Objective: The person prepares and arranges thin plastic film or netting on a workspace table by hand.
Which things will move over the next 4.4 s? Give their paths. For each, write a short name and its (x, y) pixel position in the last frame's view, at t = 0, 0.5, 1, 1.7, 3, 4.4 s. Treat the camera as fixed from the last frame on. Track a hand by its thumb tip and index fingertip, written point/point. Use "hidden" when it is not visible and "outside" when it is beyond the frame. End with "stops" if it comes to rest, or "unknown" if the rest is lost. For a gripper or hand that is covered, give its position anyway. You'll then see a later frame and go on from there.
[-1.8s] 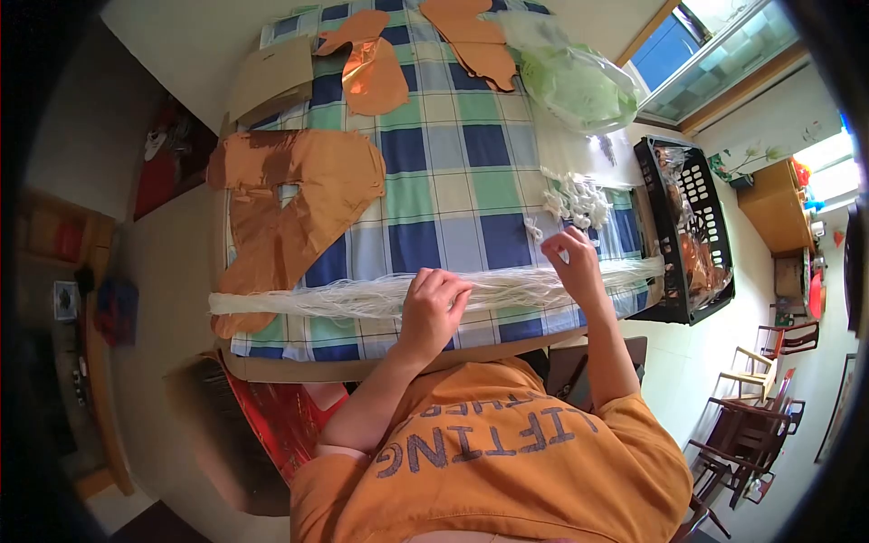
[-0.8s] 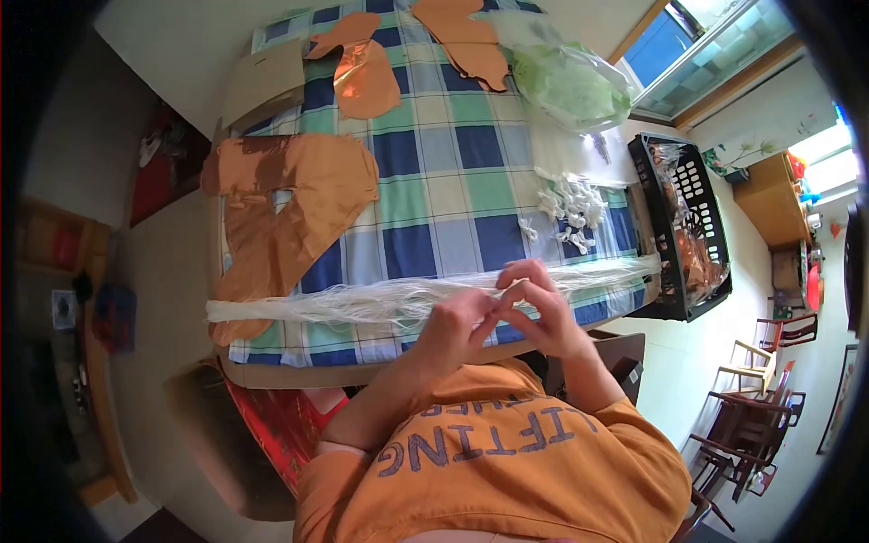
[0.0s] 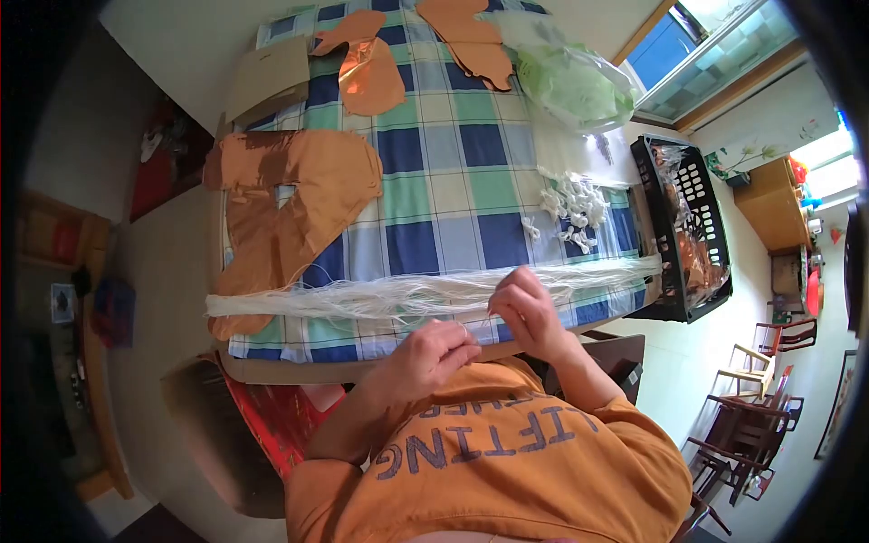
white string strand: (481, 333) (482, 312) (491, 354) (462, 283) (445, 291) (435, 273)
left hand: (468, 348)/(480, 337) (496, 336)/(512, 319) (478, 350)/(497, 336) (448, 293)/(477, 283) (444, 298)/(462, 298) (444, 285)/(457, 281)
right hand: (488, 316)/(488, 311) (451, 317)/(449, 309) (480, 319)/(476, 312) (474, 303)/(461, 316) (484, 290)/(481, 287) (465, 304)/(464, 308)

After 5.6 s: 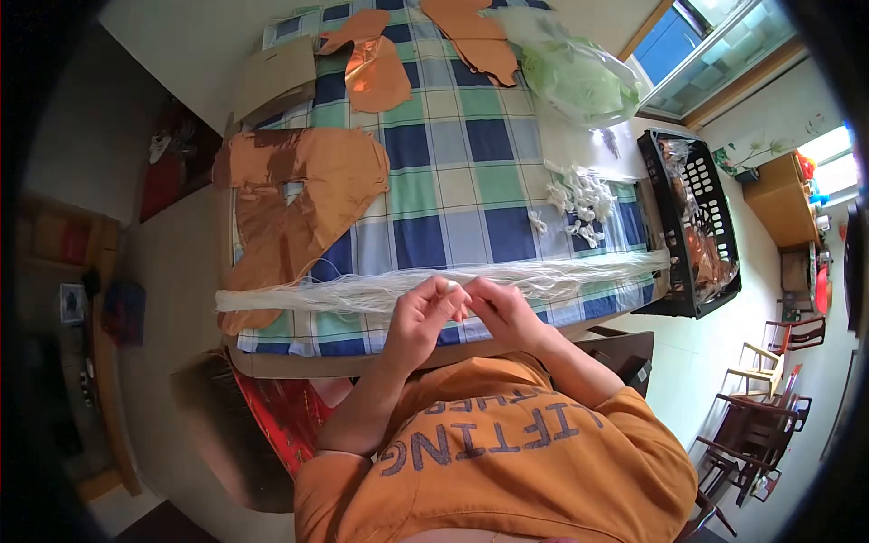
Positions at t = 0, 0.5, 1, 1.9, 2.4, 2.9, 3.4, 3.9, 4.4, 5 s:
white string strand: (452, 285) (473, 297) (465, 280) (461, 293) (469, 300) (487, 313) (484, 304) (469, 291) (475, 288) (534, 193)
left hand: (454, 297)/(469, 292) (470, 311)/(476, 315) (464, 298)/(476, 278) (461, 303)/(457, 292) (451, 292)/(470, 298) (472, 322)/(476, 320) (474, 307)/(472, 305) (465, 297)/(461, 296) (470, 296)/(467, 294) (468, 290)/(474, 281)
right hand: (470, 303)/(471, 300) (478, 302)/(475, 295) (483, 298)/(483, 291) (479, 310)/(476, 301) (494, 307)/(491, 300) (490, 316)/(482, 310) (493, 302)/(490, 298) (478, 311)/(480, 307) (481, 304)/(483, 299) (537, 197)/(535, 194)

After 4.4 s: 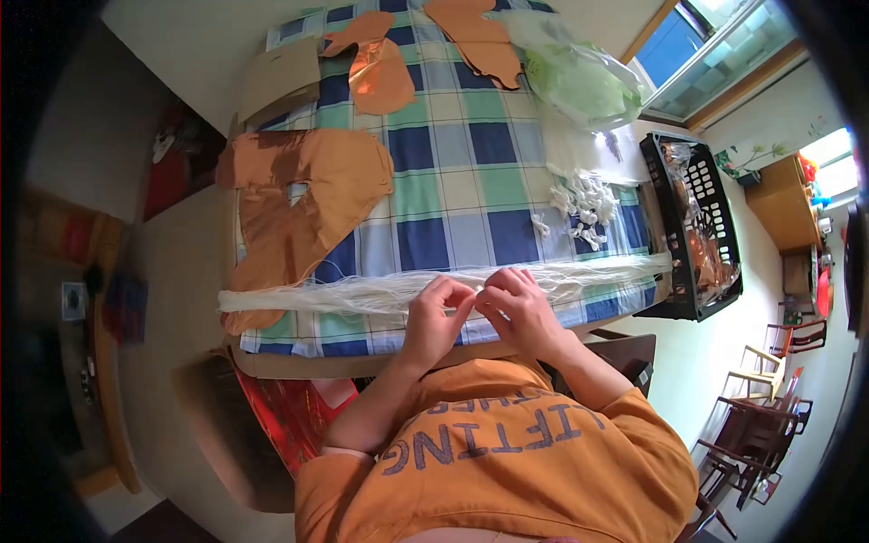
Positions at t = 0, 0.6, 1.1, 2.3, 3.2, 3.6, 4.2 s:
white string strand: (478, 291) (537, 196) (532, 204) stops
white string strand: hidden hidden hidden (496, 292) (482, 314) (485, 315) (471, 310)
left hand: (473, 298)/(470, 296) (471, 292)/(477, 283) (471, 278)/(470, 276) (465, 341)/(468, 321) (478, 326)/(478, 320) stops
right hand: (484, 306)/(486, 301) (540, 200)/(538, 197) (539, 247)/(537, 244) (521, 270)/(513, 278) (493, 329)/(490, 319) (491, 316)/(487, 311) (488, 321)/(483, 311)

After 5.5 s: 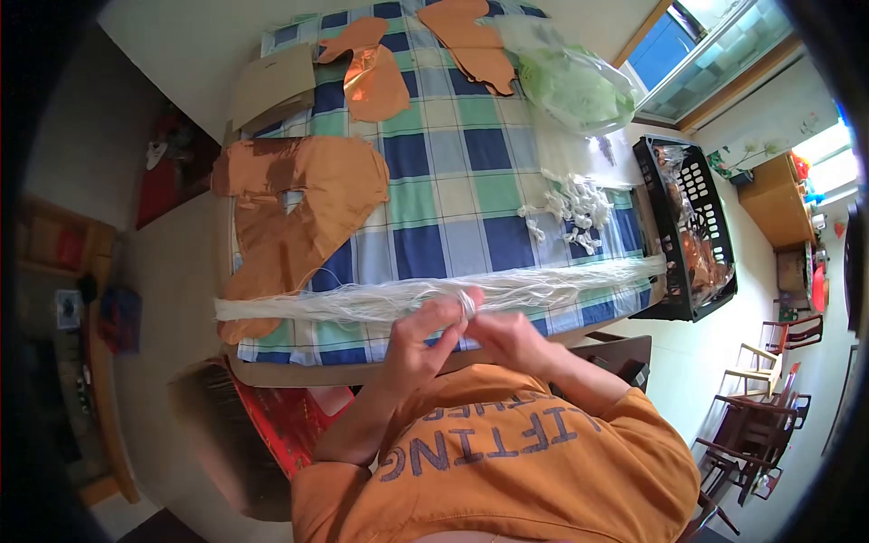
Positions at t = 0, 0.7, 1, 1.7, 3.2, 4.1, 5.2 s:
white string strand: (466, 304) (473, 311) (469, 298) (475, 310) (476, 319) (472, 312) (481, 278)
left hand: (462, 323)/(472, 307) (471, 320)/(470, 315) (470, 316)/(476, 302) (457, 309)/(464, 304) (469, 317)/(473, 319) (476, 315)/(472, 311) (474, 301)/(478, 292)
right hand: (479, 329)/(477, 325) (483, 320)/(477, 304) (483, 312)/(485, 306) (485, 322)/(485, 313) (480, 306)/(476, 302) (477, 320)/(481, 315) (486, 280)/(491, 273)

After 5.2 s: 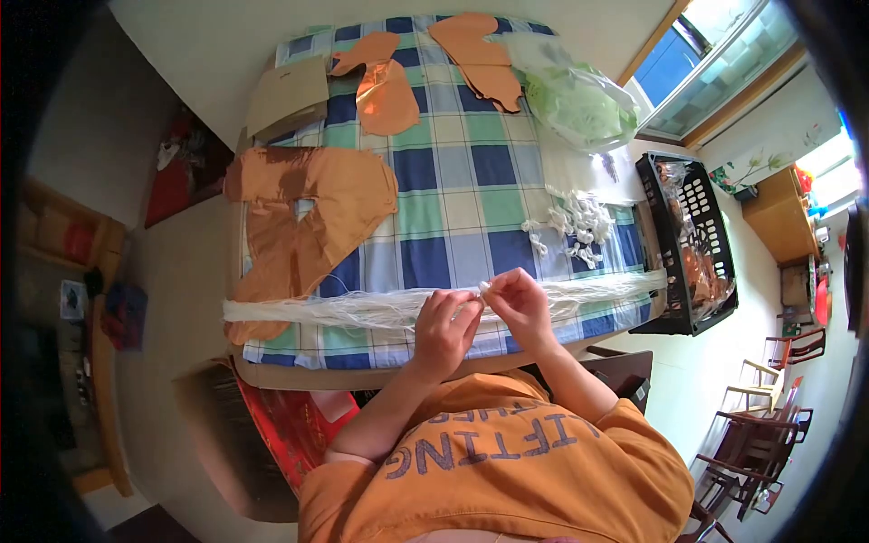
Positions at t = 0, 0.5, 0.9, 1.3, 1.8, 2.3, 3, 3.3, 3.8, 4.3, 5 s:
white string strand: (483, 288) (527, 217) stops
white string strand: hidden hidden hidden (425, 289) (501, 326) (455, 315) (481, 319) (496, 347) (486, 357) (484, 364) (474, 325)
left hand: (476, 310)/(480, 301) (447, 298)/(449, 294) (433, 276)/(433, 272) (328, 277)/(324, 274) (546, 337)/(566, 324) (432, 329)/(439, 307) (483, 340)/(501, 327) (475, 353)/(507, 334) (477, 373)/(492, 345) (479, 369)/(490, 339) (469, 353)/(486, 327)
right hand: (489, 290)/(494, 284) (534, 225)/(532, 218) (529, 274)/(529, 271) (524, 279)/(523, 273) (450, 330)/(439, 291) (490, 335)/(486, 337) (496, 335)/(494, 330) (503, 325)/(498, 320) (505, 325)/(503, 320) (496, 335)/(496, 329) (496, 335)/(493, 331)

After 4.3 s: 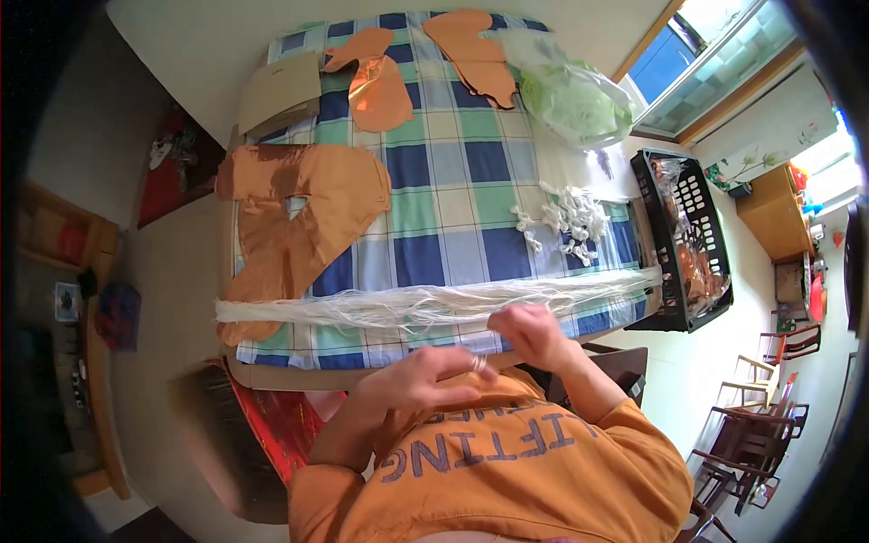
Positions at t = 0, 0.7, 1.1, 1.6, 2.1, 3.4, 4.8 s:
white string strand: (479, 364) (469, 324) (457, 325) (460, 316) (453, 308) (469, 325) (479, 324)
left hand: (475, 369)/(486, 338) (465, 353)/(482, 326) (463, 344)/(480, 326) (467, 325)/(467, 333) (460, 315)/(472, 317) (462, 332)/(463, 314) (472, 329)/(472, 327)
right hand: (491, 334)/(491, 328) (491, 333)/(489, 330) (487, 322)/(486, 317) (495, 309)/(489, 298) (485, 321)/(486, 317) (475, 341)/(477, 331) (482, 322)/(480, 313)

